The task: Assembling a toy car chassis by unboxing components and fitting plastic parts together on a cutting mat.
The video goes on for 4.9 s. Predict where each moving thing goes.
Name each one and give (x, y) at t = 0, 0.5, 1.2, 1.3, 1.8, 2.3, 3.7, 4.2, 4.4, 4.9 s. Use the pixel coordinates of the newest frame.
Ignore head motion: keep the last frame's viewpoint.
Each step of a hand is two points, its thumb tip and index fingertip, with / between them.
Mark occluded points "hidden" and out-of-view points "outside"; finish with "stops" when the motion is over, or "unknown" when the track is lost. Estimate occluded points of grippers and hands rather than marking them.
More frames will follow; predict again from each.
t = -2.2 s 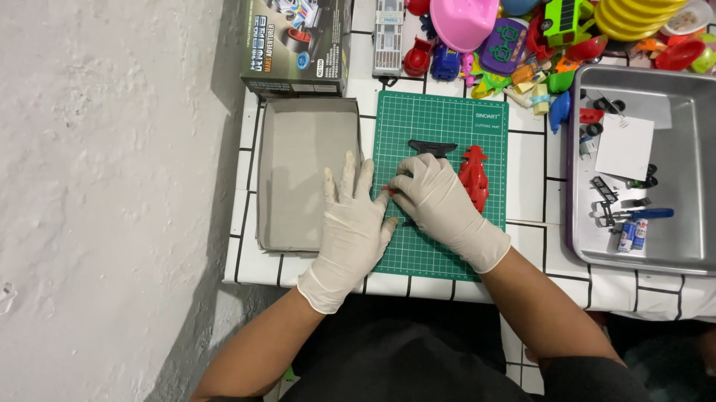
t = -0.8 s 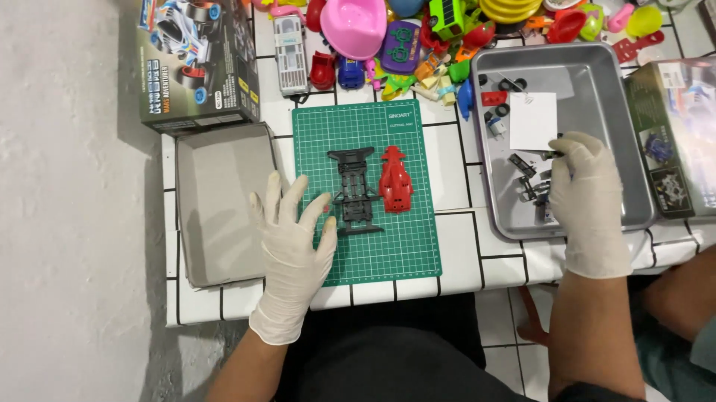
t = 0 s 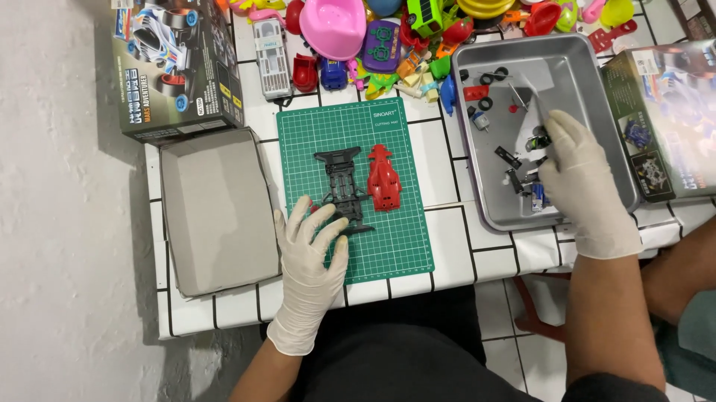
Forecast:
sticker sheet with white back: (537, 109) (533, 153) (507, 157) stops
small red roller: (512, 108) (512, 108) (512, 111) (509, 109) (361, 195) (301, 216) (307, 216) stops
left hand: (339, 233)/(345, 222) (348, 237)/(356, 227) (298, 242)/(305, 233) (293, 247)/(300, 237) (287, 258)/(287, 245) (293, 263)/(290, 248) (464, 134)/(459, 136) (485, 73)/(487, 70) (486, 65)/(491, 65) (491, 61)/(496, 65)
right hand: (554, 165)/(549, 113) (592, 157)/(571, 144) (523, 112)/(514, 109) (521, 109)/(511, 108) (367, 199)/(354, 191) (307, 217)/(311, 215) (536, 111)/(536, 102) (520, 111)/(530, 110) (524, 110)/(530, 105) (531, 105)/(527, 112)

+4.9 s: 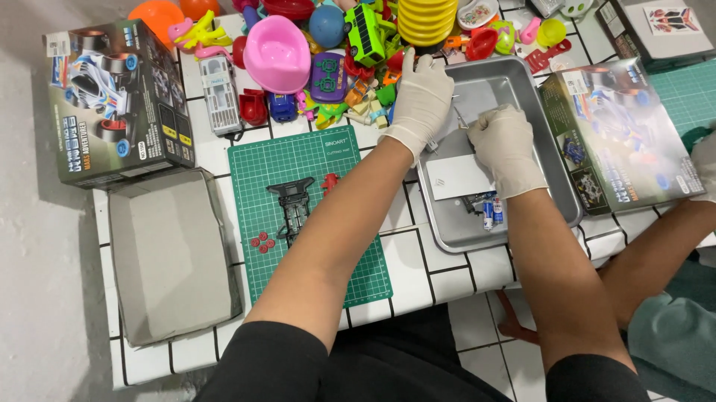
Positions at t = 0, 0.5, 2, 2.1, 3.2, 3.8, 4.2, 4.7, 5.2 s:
thin metal axle: (460, 116) (403, 177) (271, 301) (271, 296) (264, 307) (240, 314) (241, 306) (236, 283) (236, 281)
left hand: (434, 86)/(440, 88) (392, 160)/(391, 153) (283, 295)/(266, 269) (283, 294)/(269, 269) (276, 300)/(270, 277) (258, 308)/(247, 281) (228, 332)/(195, 302) (248, 326)/(240, 301) (251, 320)/(246, 292)
right hand: (480, 123)/(477, 129) (407, 187)/(414, 187) (292, 311)/(295, 311) (286, 317)/(291, 313) (284, 322)/(287, 322) (271, 321)/(275, 320) (273, 305)/(269, 310) (267, 283)/(271, 288) (270, 285)/(271, 286)

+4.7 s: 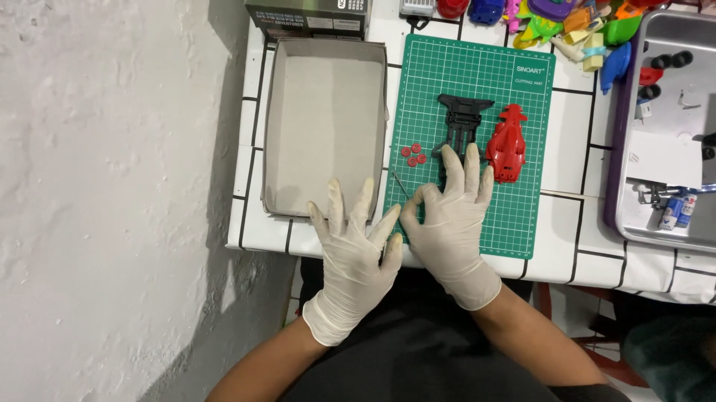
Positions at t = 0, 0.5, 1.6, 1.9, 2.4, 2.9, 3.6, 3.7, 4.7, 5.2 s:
sticker sheet with white back: (663, 159) (663, 159) (663, 159) (663, 159) (663, 159) (635, 155) outside outside outside outside
thin metal axle: (402, 188) (402, 185) (405, 186) (410, 188) (413, 189) stops
black wheel hub: (708, 153) (708, 153) (708, 153) (708, 153) (708, 153) (708, 153) (708, 153) (708, 153) (706, 162) outside
left hand: (395, 235)/(398, 207) (395, 231)/(396, 200) (398, 226)/(405, 190) (403, 226)/(407, 189) (528, 224)/(516, 206) (530, 221)/(544, 213) (546, 221)/(555, 211) (550, 221)/(561, 209) (631, 220)/(641, 208) (685, 178)/(698, 178)
right hand: (414, 199)/(423, 206) (416, 202)/(423, 204) (415, 209)/(423, 203) (422, 213)/(426, 204) (634, 184)/(649, 168) (635, 175)/(649, 159) outside outside (715, 158)/(702, 145) outside

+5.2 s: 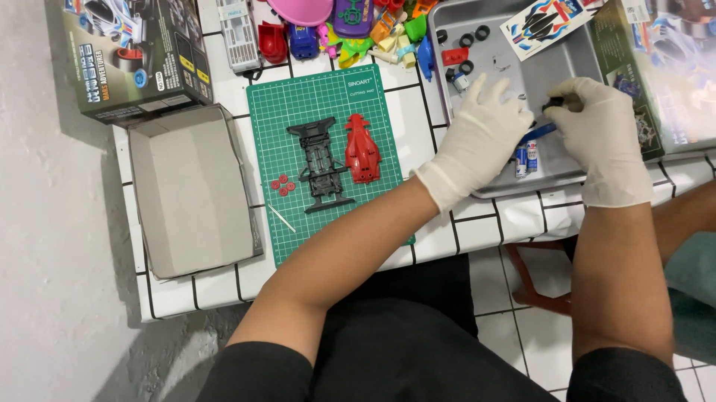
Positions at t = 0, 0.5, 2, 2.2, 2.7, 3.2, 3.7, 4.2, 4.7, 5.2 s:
black wheel hub: (556, 102) (557, 128) (372, 74) (377, 77) (368, 83) stops
black wheel hub: (549, 107) (550, 132) (363, 81) (365, 84) (362, 95) stops
black wheel hub: (451, 75) (451, 75) (451, 75) (451, 75) (451, 75) (449, 74) (399, 66) (377, 93) hidden hidden
left hand: (506, 132)/(514, 128) (524, 114)/(529, 119) (341, 80)/(350, 78) (339, 78)/(349, 79) (335, 87)/(343, 84) (356, 77)/(365, 67) (366, 100)/(361, 67) (346, 94)/(357, 75) (382, 83)/(387, 75) (430, 53)/(428, 42)
right hand: (550, 113)/(549, 95) (553, 139)/(552, 122) (371, 83)/(359, 73) (381, 84)/(366, 73) (370, 93)/(362, 71) (450, 76)/(447, 66) (404, 76)/(393, 60) (383, 87)/(379, 72) (469, 66)/(469, 72) (472, 71)/(471, 72)

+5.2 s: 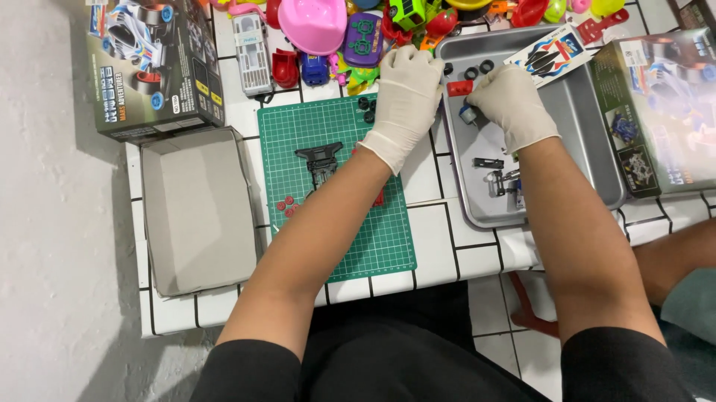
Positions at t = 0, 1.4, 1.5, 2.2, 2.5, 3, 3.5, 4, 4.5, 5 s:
black rubber tire: (470, 100) hidden hidden (380, 95) (362, 109) (334, 130) stops
black rubber tire: (487, 66) (503, 62) (505, 59) (389, 91) (378, 96) (359, 106) (339, 119) (345, 120) (350, 120) (350, 120)
black rubber tire: (471, 73) hidden hidden (346, 93) (343, 99) (336, 110) (328, 114) (336, 110) (345, 105) (345, 105)
left hand: (437, 85)/(436, 75) (476, 68)/(480, 71) (479, 67)/(481, 72) (338, 104)/(350, 91) (344, 110)/(346, 98) (330, 120)/(336, 106) (318, 111)/(322, 88) (373, 107)/(370, 114) (466, 105)/(479, 109) (467, 107)/(474, 107)
right hand: (477, 102)/(476, 103) (505, 73)/(486, 60) (506, 70)/(498, 49) (385, 103)/(369, 90) (366, 115)/(353, 103) (360, 113)/(352, 100) (344, 130)/(328, 109) (435, 102)/(427, 99) (536, 128)/(533, 124) (517, 155)/(517, 148)

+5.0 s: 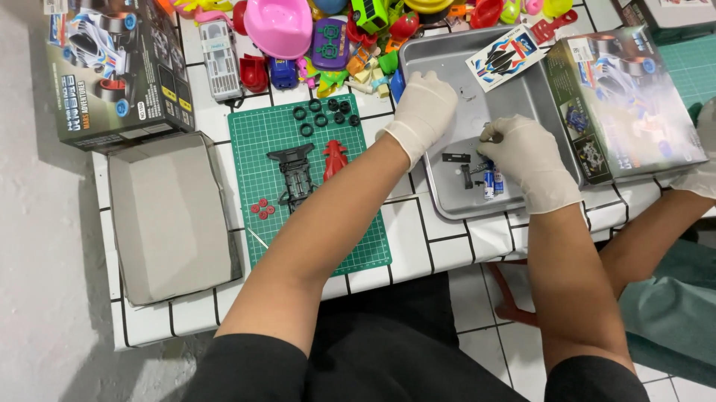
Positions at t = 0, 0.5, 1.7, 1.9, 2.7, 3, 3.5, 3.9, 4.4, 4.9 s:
small silver and blue motor: hidden (376, 141) (314, 258) (323, 258) (329, 241) (324, 247) (328, 247) (328, 246) (335, 242) (336, 242)
left hand: (433, 104)/(440, 104) (384, 152)/(380, 138) (309, 256)/(309, 246) (324, 262)/(319, 248) (328, 247)/(322, 233) (322, 252)/(321, 232) (326, 252)/(325, 239) (319, 249)/(321, 231) (325, 249)/(319, 238) (325, 246)/(324, 239)
right hand: (481, 147)/(482, 141) (462, 175)/(462, 170) (362, 249)/(359, 243) (364, 248)/(360, 240) (343, 227)/(338, 225) (342, 226)/(333, 223) (336, 233)/(330, 230) (336, 233)/(337, 234) (340, 232)/(341, 234) (340, 234)/(342, 238)

